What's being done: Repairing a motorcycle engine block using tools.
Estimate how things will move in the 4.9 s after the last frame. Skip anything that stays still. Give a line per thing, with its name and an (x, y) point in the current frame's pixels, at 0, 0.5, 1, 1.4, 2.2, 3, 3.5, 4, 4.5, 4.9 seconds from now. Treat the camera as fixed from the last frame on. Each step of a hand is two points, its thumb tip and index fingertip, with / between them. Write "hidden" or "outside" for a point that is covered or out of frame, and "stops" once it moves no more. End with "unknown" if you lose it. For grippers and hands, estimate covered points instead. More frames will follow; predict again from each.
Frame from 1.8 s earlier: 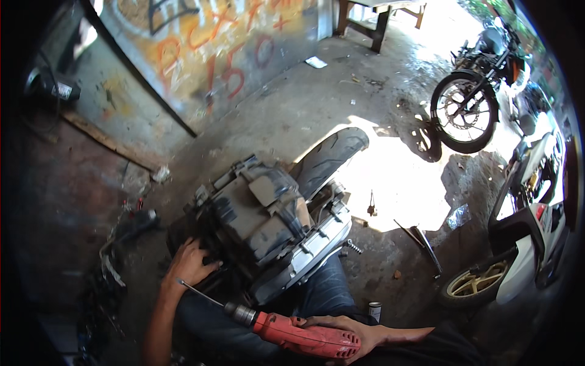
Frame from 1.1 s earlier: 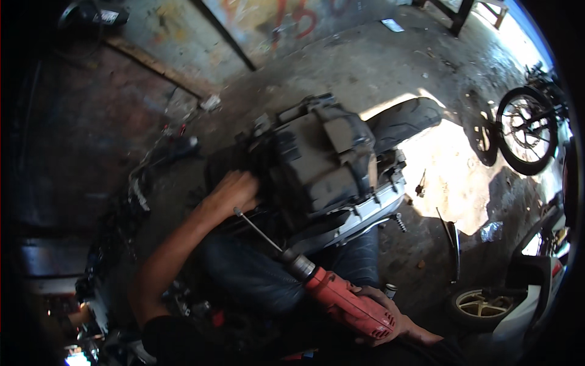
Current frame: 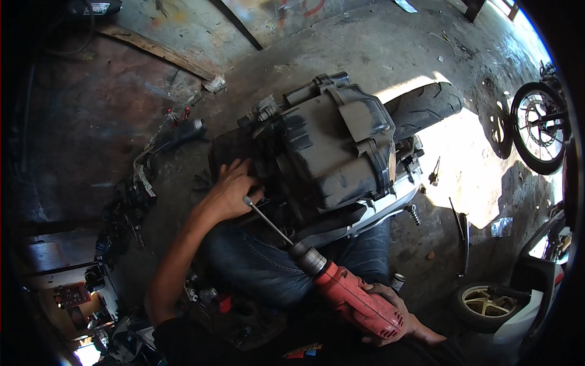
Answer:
red electric drill: (346, 291) (345, 294) (329, 275) (325, 269) (332, 247) (328, 242) (330, 242) (329, 241) (339, 260) (332, 293)
left hand: (259, 191)/(256, 184) (253, 204)/(261, 191) (252, 235)/(273, 232) (291, 241)/(327, 242) (290, 224)/(340, 225) (287, 221)/(328, 222) (288, 224)/(327, 225) (286, 225)/(325, 220) (301, 239)/(338, 236) (309, 277)/(336, 272)
right hand: (363, 344)/(363, 290) (365, 344)/(363, 292) (340, 331)/(343, 275) (335, 325)/(340, 262) (350, 311)/(349, 238) (353, 302)/(343, 228) (357, 304)/(344, 230) (356, 303)/(342, 228) (364, 323)/(358, 254) (336, 327)/(351, 277)

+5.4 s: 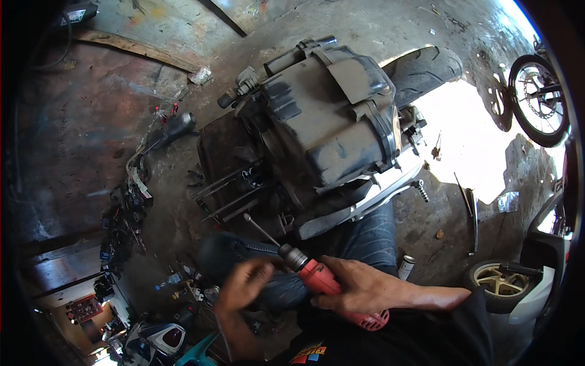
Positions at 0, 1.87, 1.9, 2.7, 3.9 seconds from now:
red electric drill: (324, 282) (304, 278) (304, 278) (303, 267) (306, 264)
left hand: (266, 260)/(277, 261) (237, 187)/(247, 204) (238, 187)/(248, 203) (243, 192)/(246, 199) (245, 191)/(248, 199)
right hand: (318, 303)/(319, 272) (291, 289)/(297, 277) (289, 289)/(296, 276) (286, 278)/(292, 273) (288, 280)/(294, 278)

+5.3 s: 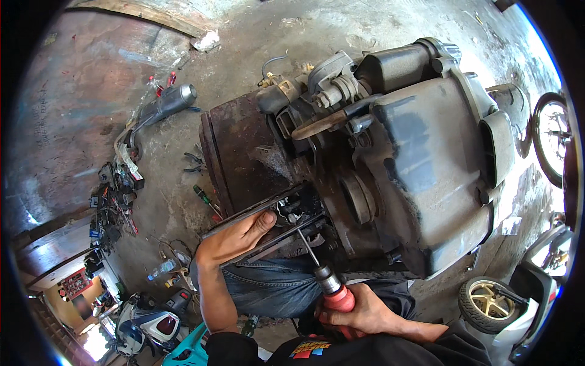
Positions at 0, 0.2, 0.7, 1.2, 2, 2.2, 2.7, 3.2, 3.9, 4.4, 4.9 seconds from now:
red electric drill: (339, 299) (338, 300) (340, 298) (338, 298) (338, 296) (337, 295) (332, 296) (332, 294) (327, 288) (323, 286) (329, 288)
left hand: (273, 218)/(271, 218) (273, 219)/(271, 218) (273, 217)/(270, 223) (274, 217)/(271, 222) (273, 216)/(270, 220) (271, 215)/(268, 217) (267, 208)/(263, 222) (268, 210)/(270, 216) (272, 208)/(279, 211) (273, 212)/(280, 205) (275, 211)/(283, 203)
right hand: (322, 318)/(324, 311) (322, 318)/(325, 312) (323, 316)/(327, 309) (323, 314)/(327, 309) (323, 315)/(325, 303) (323, 314)/(325, 302) (317, 311)/(320, 299) (315, 312)/(321, 302) (311, 302)/(315, 293) (302, 300)/(312, 290) (310, 301)/(320, 289)

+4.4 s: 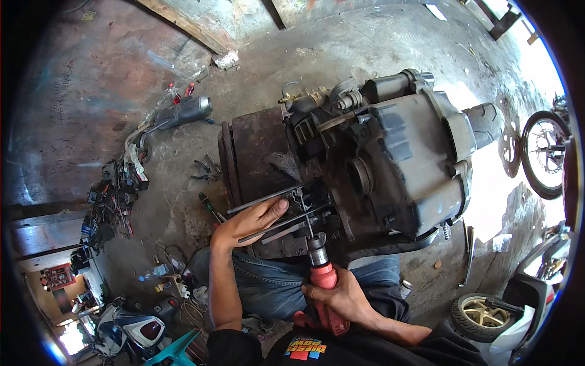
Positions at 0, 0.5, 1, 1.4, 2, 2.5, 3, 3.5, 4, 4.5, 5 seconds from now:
red electric drill: (324, 278) (329, 279) (332, 282) (341, 292) (390, 283) (369, 269) (364, 267) (363, 267) (361, 269) (365, 284) (359, 279)
left hand: (285, 204)/(288, 204) (288, 203)/(291, 203) (289, 203)/(294, 202) (284, 199)/(292, 207) (285, 199)/(292, 195) (289, 202)/(292, 203) (289, 202)/(290, 209) (288, 202)/(289, 208) (268, 225)/(269, 212) (318, 273)/(331, 264) (330, 265)/(348, 270)
right hand: (304, 289)/(313, 283) (312, 291)/(321, 282) (315, 294)/(325, 281) (325, 303)/(334, 292) (369, 306)/(384, 281) (349, 287)/(364, 266) (344, 282)/(360, 265) (347, 283)/(362, 267) (346, 284)/(359, 267) (353, 294)/(353, 279) (342, 289)/(350, 269)

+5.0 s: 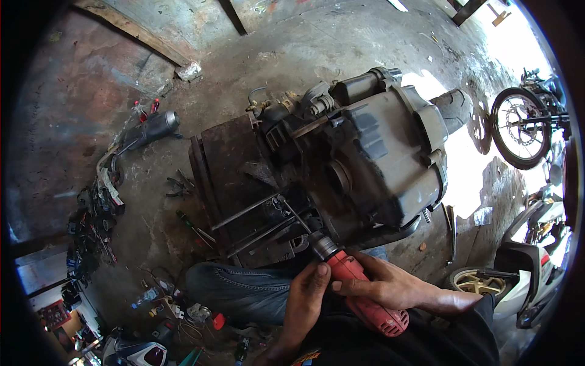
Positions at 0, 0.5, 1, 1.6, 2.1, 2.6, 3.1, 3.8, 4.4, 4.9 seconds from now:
right hand: (337, 287)/(340, 266) (331, 291)/(339, 257) (331, 294)/(338, 262) (339, 301)/(336, 266) stops

